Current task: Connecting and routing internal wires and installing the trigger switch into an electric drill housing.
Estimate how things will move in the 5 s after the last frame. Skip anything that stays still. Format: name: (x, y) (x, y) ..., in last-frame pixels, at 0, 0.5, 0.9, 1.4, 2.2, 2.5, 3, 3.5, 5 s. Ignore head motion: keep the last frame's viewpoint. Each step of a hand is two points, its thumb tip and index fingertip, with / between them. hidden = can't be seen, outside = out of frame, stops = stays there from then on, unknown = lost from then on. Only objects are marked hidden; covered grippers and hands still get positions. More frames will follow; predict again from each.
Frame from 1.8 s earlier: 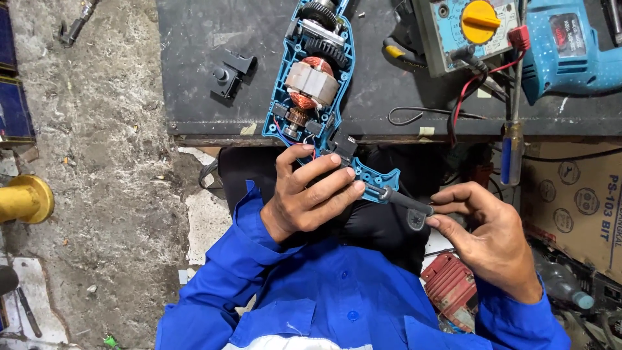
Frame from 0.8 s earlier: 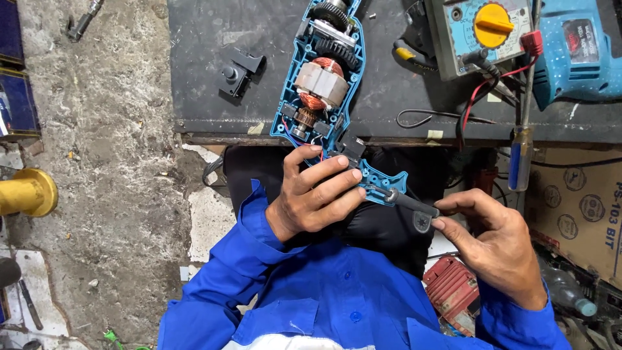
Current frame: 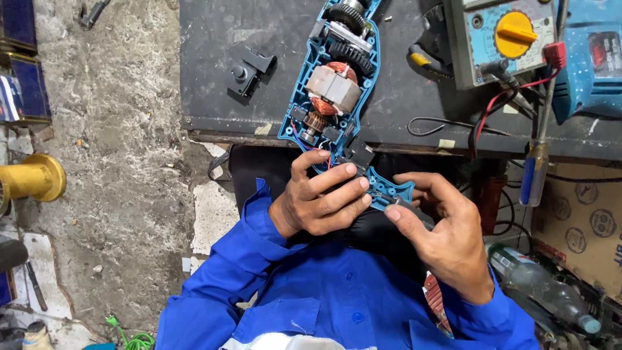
open blue drill housing with motor: (327, 106) (326, 107) (317, 120) (320, 116) (320, 114) stops
right hand: (389, 209)/(396, 181) (378, 214)/(393, 182) (375, 213)/(392, 187) (377, 210)/(394, 185) (377, 211)/(395, 184) (378, 211)/(395, 184) (377, 211)/(395, 183) (379, 210)/(396, 181) (436, 254)/(446, 208)

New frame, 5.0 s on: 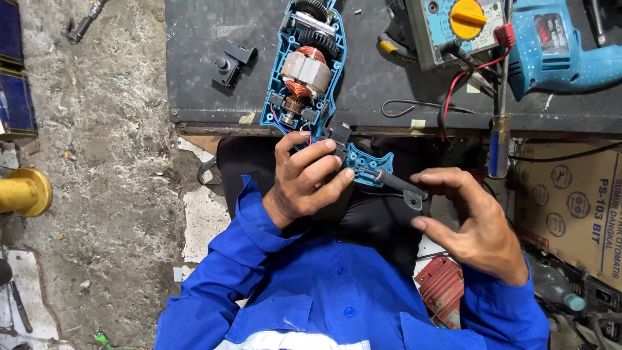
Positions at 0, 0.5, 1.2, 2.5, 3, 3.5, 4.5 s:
right hand: (415, 223)/(422, 178) (413, 191)/(409, 178) (384, 185)/(371, 173) (382, 180)/(366, 172) (382, 180)/(366, 171) (383, 183)/(365, 170) (378, 188)/(378, 165)

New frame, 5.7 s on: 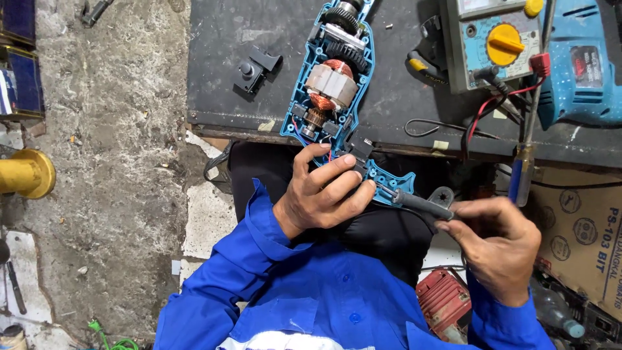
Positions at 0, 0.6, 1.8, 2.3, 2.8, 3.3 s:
open blue drill housing with motor: (325, 102) (325, 102) (325, 103) (326, 104) (325, 93) (318, 70)
black power cord with rubber strain-relief sleeve: (426, 206) (426, 206) (426, 204) (425, 205) (428, 194) (424, 171)
left hand: (360, 177)/(371, 184) (367, 178)/(375, 187) (374, 177)/(393, 185) (371, 178)/(387, 184) (371, 168)/(389, 172) (364, 147)/(385, 151)
right hand: (436, 226)/(459, 212) (443, 224)/(459, 217) (452, 218)/(460, 215) (447, 217)/(457, 218) (441, 221)/(462, 212) (441, 192)/(456, 185)

